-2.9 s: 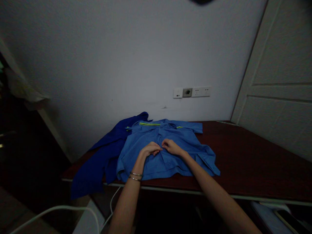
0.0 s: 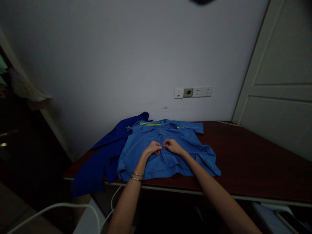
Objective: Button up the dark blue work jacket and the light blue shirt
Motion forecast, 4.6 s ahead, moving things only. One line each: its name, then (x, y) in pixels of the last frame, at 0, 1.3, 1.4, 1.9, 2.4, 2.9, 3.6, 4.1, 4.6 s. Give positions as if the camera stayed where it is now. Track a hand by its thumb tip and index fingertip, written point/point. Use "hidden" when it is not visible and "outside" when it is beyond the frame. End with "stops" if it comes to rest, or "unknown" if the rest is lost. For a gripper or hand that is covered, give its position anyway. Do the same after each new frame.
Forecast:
left hand: (162, 149)/(161, 150) (163, 145)/(158, 148) (162, 144)/(158, 147) (163, 143)/(160, 146) (163, 147)/(163, 147) stops

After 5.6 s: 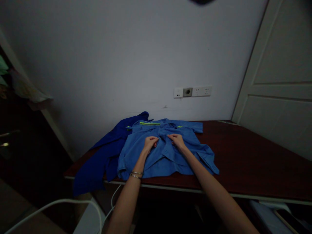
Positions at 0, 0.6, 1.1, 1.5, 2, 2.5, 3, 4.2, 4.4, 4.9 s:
left hand: (159, 138)/(158, 140) (166, 152)/(163, 155) (166, 154)/(164, 151) (164, 153)/(164, 151) (164, 152)/(164, 150) (165, 153)/(163, 151) (166, 153)/(163, 155) (163, 149)/(161, 153) (161, 148)/(160, 151) (160, 146)/(161, 150)
right hand: (168, 135)/(168, 137) (169, 133)/(169, 135) (168, 144)/(166, 144) (166, 150)/(164, 149) (166, 151)/(164, 149) (165, 151)/(165, 150) (166, 152)/(165, 149) (164, 149)/(162, 149) (163, 154)/(161, 148) (167, 150)/(163, 146)

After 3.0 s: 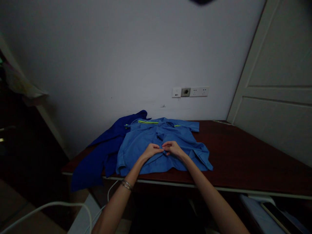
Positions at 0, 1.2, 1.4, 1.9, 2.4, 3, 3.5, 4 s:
left hand: (164, 150)/(160, 152) (160, 147)/(158, 150) (159, 146)/(157, 149) (157, 143)/(158, 147) (160, 148)/(160, 148) (151, 125)/(152, 124) (155, 119)/(153, 119) (163, 125)/(161, 126)
right hand: (163, 149)/(162, 147) (162, 147)/(160, 147) (160, 151)/(159, 146) (164, 147)/(160, 144) (163, 146)/(162, 141) (170, 133)/(168, 131) (178, 137)/(176, 137) (179, 143)/(175, 143)

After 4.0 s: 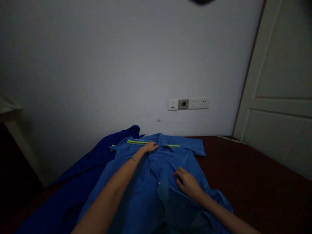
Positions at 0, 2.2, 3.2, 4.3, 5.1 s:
light blue work shirt: (157, 179) (157, 182) (148, 177) (126, 162) (106, 177)
left hand: (158, 146)/(156, 147) (155, 140)/(153, 141) (150, 120)/(151, 119) (140, 63)/(141, 66) (143, 60)/(144, 58)
right hand: (179, 179)/(174, 178) (179, 178)/(174, 178) (157, 127)/(155, 119) (151, 63)/(152, 77) (141, 39)/(143, 33)

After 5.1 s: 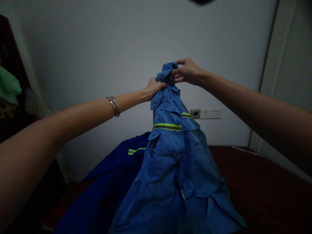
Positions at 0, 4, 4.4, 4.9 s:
light blue work shirt: (173, 166) (121, 198) stops
left hand: (168, 85)/(168, 82) (177, 165)/(178, 162) (178, 167)/(174, 162) (178, 168)/(175, 163)
right hand: (168, 72)/(169, 66) (209, 159)/(201, 154) (193, 171)/(193, 166) unknown

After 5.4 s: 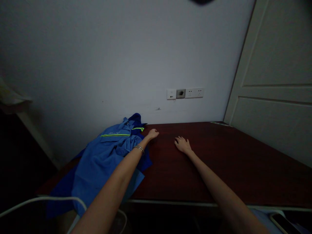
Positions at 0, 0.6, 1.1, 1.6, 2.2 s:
light blue work shirt: (108, 162) (108, 162) (115, 155) (119, 149) (115, 144)
left hand: (157, 134)/(157, 133) (127, 120)/(124, 120) unknown

